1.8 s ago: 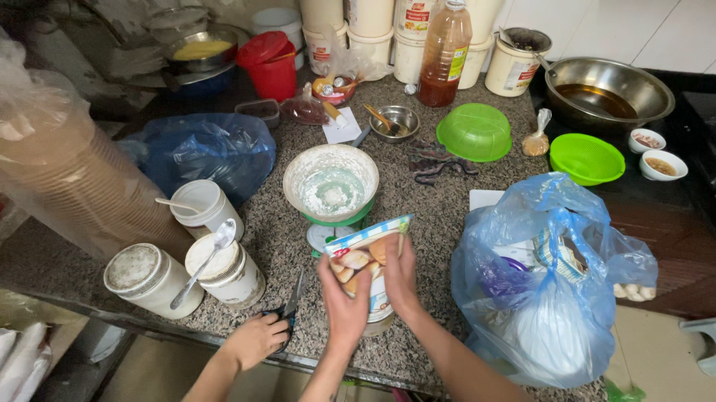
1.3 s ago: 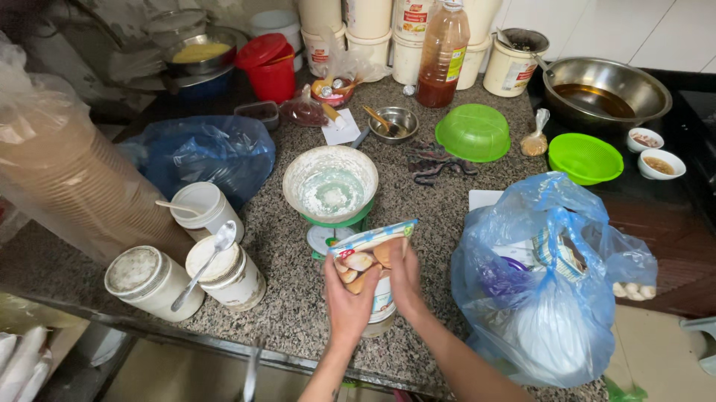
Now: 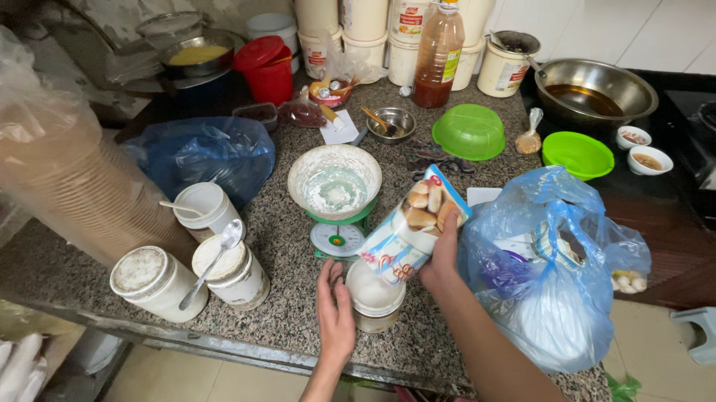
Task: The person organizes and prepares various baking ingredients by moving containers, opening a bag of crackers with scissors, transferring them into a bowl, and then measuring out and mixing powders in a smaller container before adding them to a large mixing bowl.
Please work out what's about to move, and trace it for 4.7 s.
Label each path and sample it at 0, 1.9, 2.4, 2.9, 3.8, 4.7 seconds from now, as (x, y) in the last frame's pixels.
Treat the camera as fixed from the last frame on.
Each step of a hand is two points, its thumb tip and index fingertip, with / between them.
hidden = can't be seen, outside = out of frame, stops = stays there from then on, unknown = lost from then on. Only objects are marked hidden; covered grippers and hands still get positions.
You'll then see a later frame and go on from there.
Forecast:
blue and white printed pouch: (414, 227) (653, 392) outside outside stops
metal spoon: (214, 261) (214, 261) (214, 261) (214, 261) (214, 261) (334, 285)
left hand: (339, 287)/(330, 261) outside unknown
right hand: (452, 211)/(424, 205) (709, 397)/(681, 395) outside outside (378, 338)/(425, 324) (359, 312)/(418, 279)

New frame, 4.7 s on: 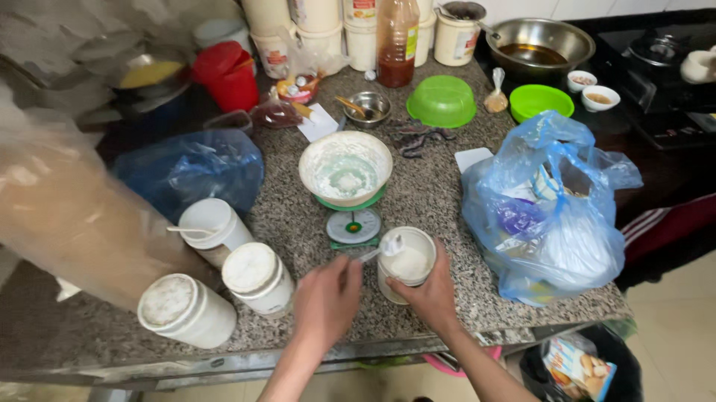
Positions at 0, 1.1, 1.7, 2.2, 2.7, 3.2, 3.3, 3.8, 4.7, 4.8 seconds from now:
open jar with yellow label: (405, 265) (415, 181) stops
metal spoon: (376, 252) (415, 177) stops
open white jar with brown label: (217, 232) (217, 232) (218, 223) (220, 162) (380, 283) (386, 290) (384, 293) (379, 290) (383, 265) (385, 266)
large white plastic spoon: (191, 230) (191, 230) (178, 229) (148, 145) (350, 265) (358, 289) (374, 291) (369, 295) (328, 235) (312, 199)
left hand: (354, 264)/(351, 281) (252, 234)/(245, 232) (227, 225)/(224, 222) (230, 186)/(222, 180) (387, 308)/(386, 299) (365, 278)/(362, 277) (373, 280)/(377, 279) (367, 299)/(372, 291) (286, 247)/(303, 240) (271, 213)/(285, 205)
right hand: (389, 280)/(435, 238) (401, 191)/(448, 171) (405, 253)/(411, 252) (384, 260)/(393, 250) (369, 325)/(404, 255) (379, 324)/(405, 258) (378, 326)/(402, 260) (382, 323)/(396, 262) (365, 284)/(404, 228) (368, 284)/(409, 230)

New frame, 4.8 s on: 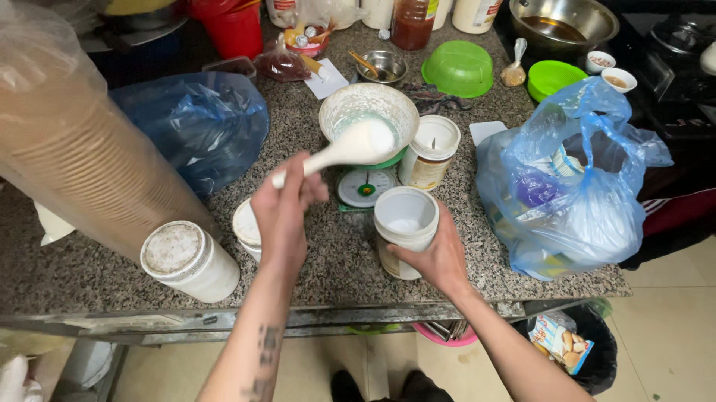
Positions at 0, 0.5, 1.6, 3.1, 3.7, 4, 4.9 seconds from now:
open jar with yellow label: (430, 152) (430, 152) (430, 152) (432, 150) (424, 191) (397, 235) (458, 186)
metal spoon: (433, 143) (433, 143) (433, 143) (433, 143) (416, 192) (383, 239) (459, 182)
open white jar with brown label: (405, 231) (409, 241) (412, 239) (497, 236) (519, 231) (488, 196) (445, 123)
large white plastic spoon: (339, 153) (333, 119) (329, 119) (475, 238) (496, 228) (460, 186) (437, 103)
left hand: (295, 164)/(308, 158) (319, 120)/(323, 113) (313, 121)/(315, 114) (449, 187)/(441, 164) (422, 211)/(422, 209) (397, 260)/(393, 255) (386, 234)/(382, 208)
right hand: (386, 249)/(430, 196) (393, 257)/(433, 205) (393, 254)/(435, 206) (467, 270)/(508, 231) (484, 261)/(530, 230) (455, 216)/(498, 190) (466, 220)/(484, 216)

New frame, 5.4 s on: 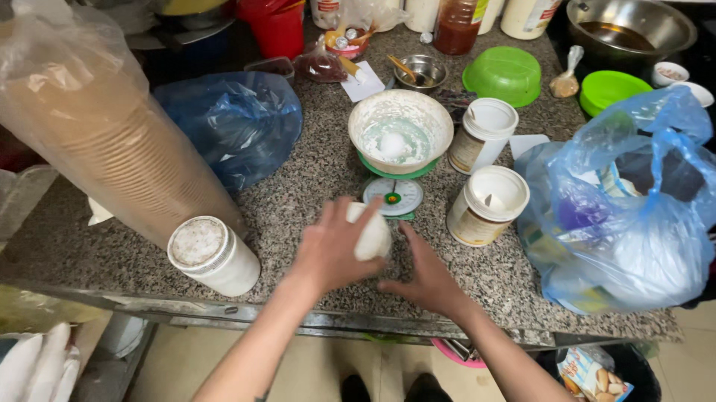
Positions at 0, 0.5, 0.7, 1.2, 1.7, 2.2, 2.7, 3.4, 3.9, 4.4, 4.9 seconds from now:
white screw-top jar with worn label: (367, 234) (405, 273) (406, 273) (411, 265) (465, 96) (468, 193) (440, 259) (431, 256) (475, 90) (469, 86) (469, 88)
round white jar lid: (358, 223) (376, 280) (383, 278) (380, 273) (338, 289) (328, 265) (333, 264) stops
small white plastic spoon: hidden hidden hidden hidden hidden (449, 199) (438, 260) (406, 272) (334, 223) (331, 232) (333, 233)
left hand: (382, 269)/(377, 198) (382, 270)/(354, 252) (391, 309)/(386, 251) (404, 283)/(370, 242) (349, 281)/(323, 257) (351, 271)/(317, 263) (416, 276)/(415, 286) (376, 272)/(385, 270) (312, 247)/(314, 244) (311, 259)/(313, 257) (311, 257)/(313, 255)
right hand: (374, 281)/(400, 218) (408, 300)/(405, 242) (411, 301)/(406, 243) (421, 299)/(411, 238) (461, 144)/(463, 64) (454, 231)/(498, 148) (436, 292)/(458, 223) (430, 290)/(445, 224) (474, 135)/(465, 60) (470, 131)/(445, 59) (466, 127)/(451, 56)

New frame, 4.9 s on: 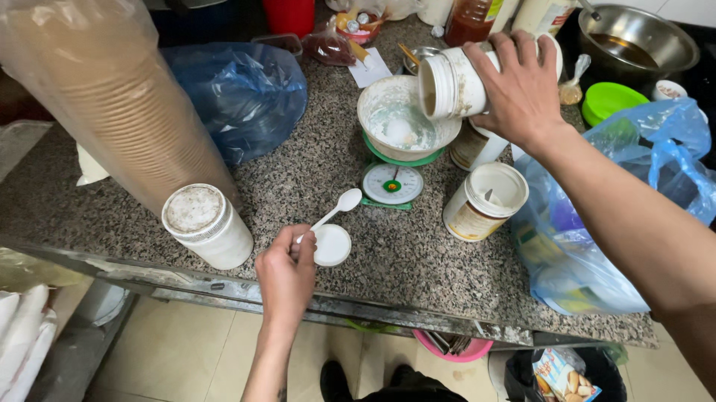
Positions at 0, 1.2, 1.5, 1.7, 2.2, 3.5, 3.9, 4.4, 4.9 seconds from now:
white screw-top jar with worn label: (483, 79) (488, 85) (488, 81) (489, 83) (478, 75) (478, 68) (480, 74) (475, 186) (414, 220)
small white plastic spoon: (332, 213) (331, 216) (330, 216) (330, 216) (328, 217) (326, 218) (326, 218) (321, 209) (394, 232)
left hand: (308, 235)/(311, 233) (306, 238)/(310, 238) (304, 238)/(308, 238) (303, 238)/(308, 238) (301, 238)/(307, 239) (301, 238)/(304, 237) (300, 240)/(303, 238) (292, 233)/(295, 229) (372, 227)/(375, 215)
right hand: (475, 120)/(468, 45) (476, 124)/(483, 48) (475, 120)/(486, 44) (474, 117)/(484, 43) (470, 121)/(481, 40) (468, 114)/(493, 33) (474, 121)/(503, 41) (450, 230)/(508, 170) (393, 265)/(407, 219)

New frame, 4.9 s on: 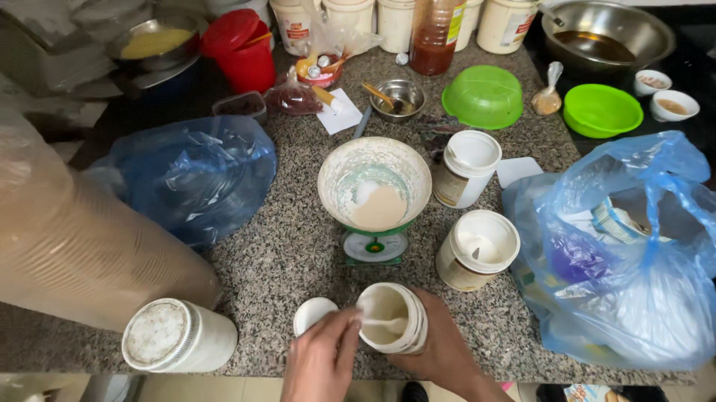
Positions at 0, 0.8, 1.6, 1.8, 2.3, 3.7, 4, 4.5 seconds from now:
open jar with yellow label: (477, 250) (477, 250) (477, 250) (477, 250) (477, 250) (454, 306) (429, 336) (408, 330)
metal spoon: (475, 252) (475, 252) (475, 252) (475, 252) (475, 252) (475, 252) (437, 345) (401, 357)
white screw-top jar with worn label: (394, 318) (347, 293) (332, 302) (336, 309) (337, 314) (266, 221) stops
round white jar lid: (314, 317) (292, 287) (309, 292) (306, 302) (319, 317) (255, 203) stops
left hand: (352, 323)/(355, 304) (308, 296)/(279, 295) (330, 282)/(304, 279) (321, 286)/(296, 282) (345, 333)/(320, 276) (448, 346)/(429, 313) (443, 349)/(440, 337) (394, 362)/(402, 350)
right hand: (385, 353)/(393, 294) (351, 334)/(357, 262) (336, 339)/(343, 277) (329, 340)/(338, 283) (341, 345)/(336, 284) (438, 336)/(484, 280) (421, 379)/(452, 305) (396, 378)/(433, 300)

